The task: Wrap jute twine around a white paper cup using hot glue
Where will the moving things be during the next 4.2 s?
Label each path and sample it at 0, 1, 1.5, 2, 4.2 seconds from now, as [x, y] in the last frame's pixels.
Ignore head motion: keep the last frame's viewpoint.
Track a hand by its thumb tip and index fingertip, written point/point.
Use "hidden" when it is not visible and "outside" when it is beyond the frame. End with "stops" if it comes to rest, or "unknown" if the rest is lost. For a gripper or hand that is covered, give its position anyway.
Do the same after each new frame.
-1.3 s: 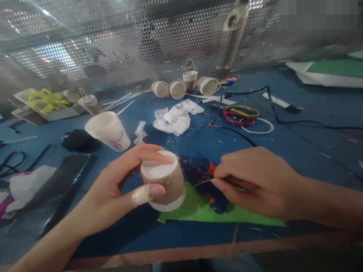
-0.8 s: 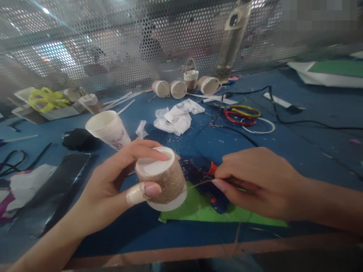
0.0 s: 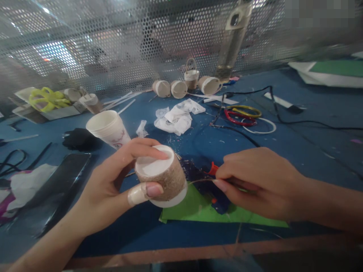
twine-wrapped paper cup: [162, 177] [162, 177] [166, 177] [166, 185] [143, 166]
jute twine strand: [202, 180] [202, 179] [203, 179] [203, 187] [174, 212]
left hand: [163, 185]/[165, 160] [169, 189]/[167, 161] [168, 190]/[164, 145] [159, 184]/[159, 140] [127, 144]/[151, 140]

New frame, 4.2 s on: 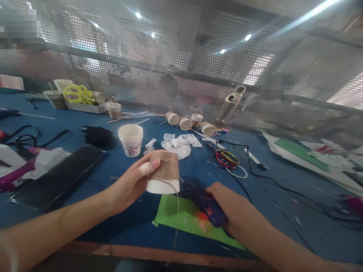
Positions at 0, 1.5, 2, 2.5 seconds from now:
twine-wrapped paper cup: [163, 172] [171, 179] [171, 178] [167, 177]
blue hot glue gun: hidden [229, 208] [228, 213] [226, 217]
jute twine strand: [178, 208] hidden [187, 206] [184, 206]
left hand: [162, 155]/[171, 157] [172, 160]/[170, 164] [173, 162]/[167, 163] [177, 164]/[165, 161]

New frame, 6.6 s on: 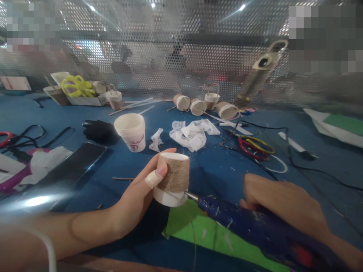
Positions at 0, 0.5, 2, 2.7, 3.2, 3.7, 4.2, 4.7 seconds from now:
twine-wrapped paper cup: [172, 179] [168, 175] [171, 171] [178, 181] [183, 187] [168, 172] [166, 172] [168, 169]
blue hot glue gun: hidden [252, 209] [218, 203] [218, 203] [218, 203] [218, 203] [232, 208] [275, 209]
jute twine strand: [194, 230] [186, 223] [200, 196] [203, 192] [225, 228] [191, 215] [187, 212] [186, 226]
left hand: [170, 156]/[176, 152] [166, 152]/[171, 149] [172, 159]/[167, 145] [176, 165]/[175, 153] [179, 173]/[181, 155] [168, 148]/[176, 150] [171, 156]/[174, 155] [166, 148]/[173, 152]

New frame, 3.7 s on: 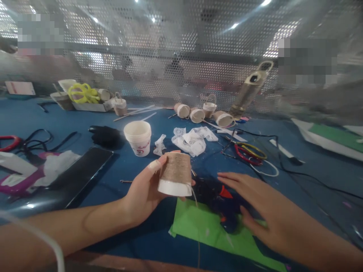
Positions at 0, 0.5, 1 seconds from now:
blue hot glue gun: [220, 199] [232, 206] [266, 201]
jute twine strand: [197, 212] [194, 209] [193, 222]
left hand: [177, 153]/[182, 154] [180, 159]/[180, 159] [174, 153]/[178, 156]
right hand: [239, 197]/[217, 180] [251, 206]/[228, 198] [241, 192]/[246, 200]

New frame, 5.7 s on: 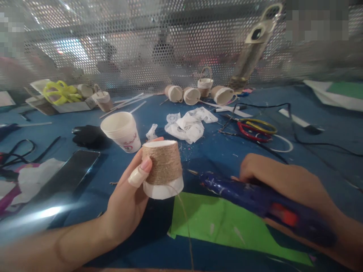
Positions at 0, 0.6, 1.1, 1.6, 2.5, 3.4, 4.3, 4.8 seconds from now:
twine-wrapped paper cup: [163, 169] [164, 172] [167, 173] [169, 175] [155, 163] [158, 166] [166, 178] [170, 182]
blue hot glue gun: [264, 204] [229, 190] [228, 193] [225, 187] [227, 240] [217, 220] [231, 231] [231, 231]
jute twine strand: [187, 223] [189, 224] [195, 222] [196, 223] [181, 216] [185, 219] [202, 195] [201, 191]
left hand: [152, 149]/[162, 143] [149, 152]/[159, 144] [162, 153]/[168, 142] [168, 156]/[172, 147] [144, 145]/[152, 135] [148, 146]/[156, 139] [145, 166]/[156, 142] [151, 169]/[164, 145]
right hand: [237, 191]/[238, 194] [221, 190]/[209, 173] [229, 192]/[203, 177] [230, 185]/[209, 173] [227, 213]/[209, 223] [229, 202]/[198, 193] [202, 184]/[213, 205] [200, 180]/[209, 198]

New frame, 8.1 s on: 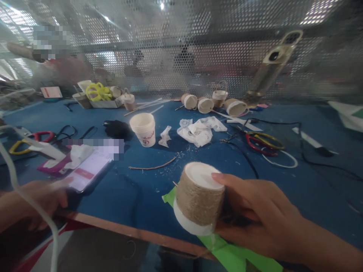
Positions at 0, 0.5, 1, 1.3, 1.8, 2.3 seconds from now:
twine-wrapped paper cup: [199, 198] [199, 196] [203, 191] [206, 185] [204, 176] [204, 173]
jute twine strand: [214, 238] [215, 243] [219, 242] [226, 208] [226, 195] [225, 191]
right hand: [215, 210]/[209, 178] [216, 204]/[209, 171] [219, 211]/[214, 170] [222, 205]/[219, 154] [217, 193]/[215, 150] [218, 190]/[216, 150]

